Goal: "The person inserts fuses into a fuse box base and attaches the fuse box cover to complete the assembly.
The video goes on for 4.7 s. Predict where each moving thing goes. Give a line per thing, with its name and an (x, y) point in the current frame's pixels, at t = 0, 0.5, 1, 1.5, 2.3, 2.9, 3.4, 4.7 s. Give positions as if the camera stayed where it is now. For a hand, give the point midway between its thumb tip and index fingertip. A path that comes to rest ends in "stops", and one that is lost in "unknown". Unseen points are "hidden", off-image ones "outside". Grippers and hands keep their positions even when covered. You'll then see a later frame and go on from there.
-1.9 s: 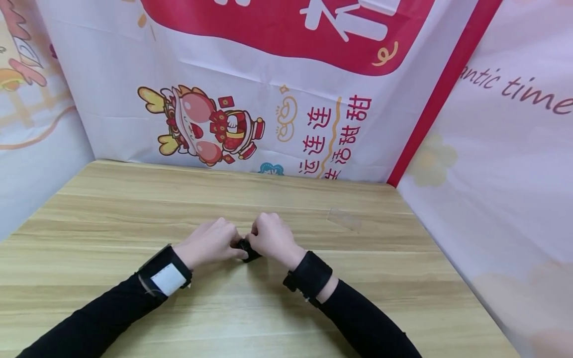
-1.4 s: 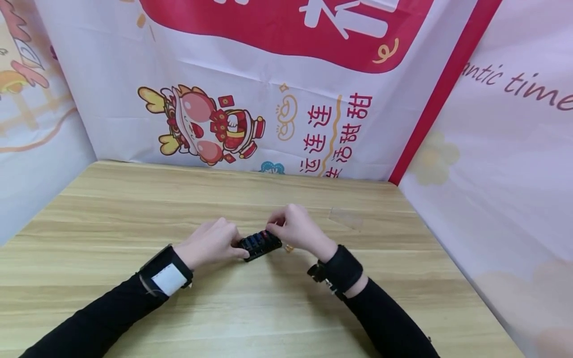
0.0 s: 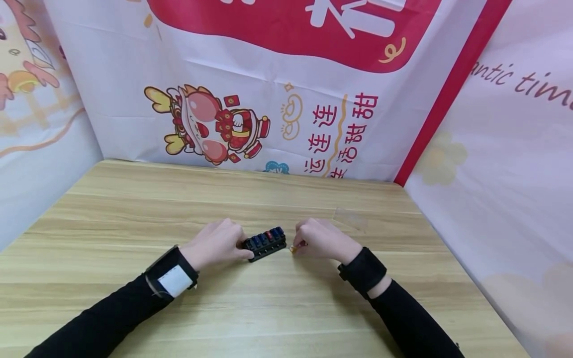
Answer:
small orange blade fuse: (292, 249) (293, 250) (293, 251) hidden hidden (290, 240) (288, 237) (254, 238)
right hand: (292, 251) (290, 252) (290, 252) (288, 252) (291, 245) (291, 240) (287, 237) (253, 239)

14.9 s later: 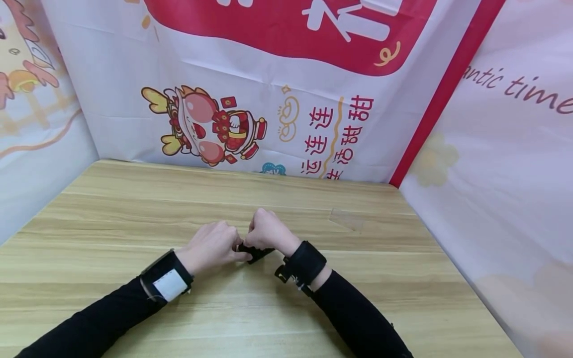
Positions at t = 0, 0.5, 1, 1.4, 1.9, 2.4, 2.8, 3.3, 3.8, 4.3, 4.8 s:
right hand: (251, 242) (251, 241) (247, 242) (248, 244) (250, 243) (250, 242) (247, 233) (284, 208) (343, 204) (351, 213) (355, 222)

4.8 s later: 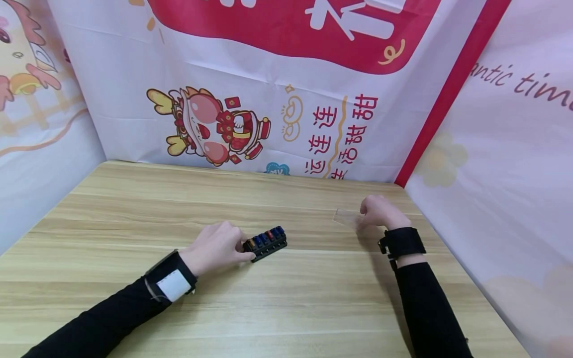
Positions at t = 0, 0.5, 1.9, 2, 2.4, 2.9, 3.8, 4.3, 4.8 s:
clear plastic fuse box cover: (351, 218) (351, 218) (301, 208) (294, 212) (278, 222) (269, 228) (265, 234) stops
left hand: (242, 255) (250, 238) (254, 220) (255, 220) (258, 225) (258, 232) (255, 238) stops
right hand: (358, 223) (356, 225) (306, 207) (300, 210) (284, 218) (277, 221) (273, 227) stops

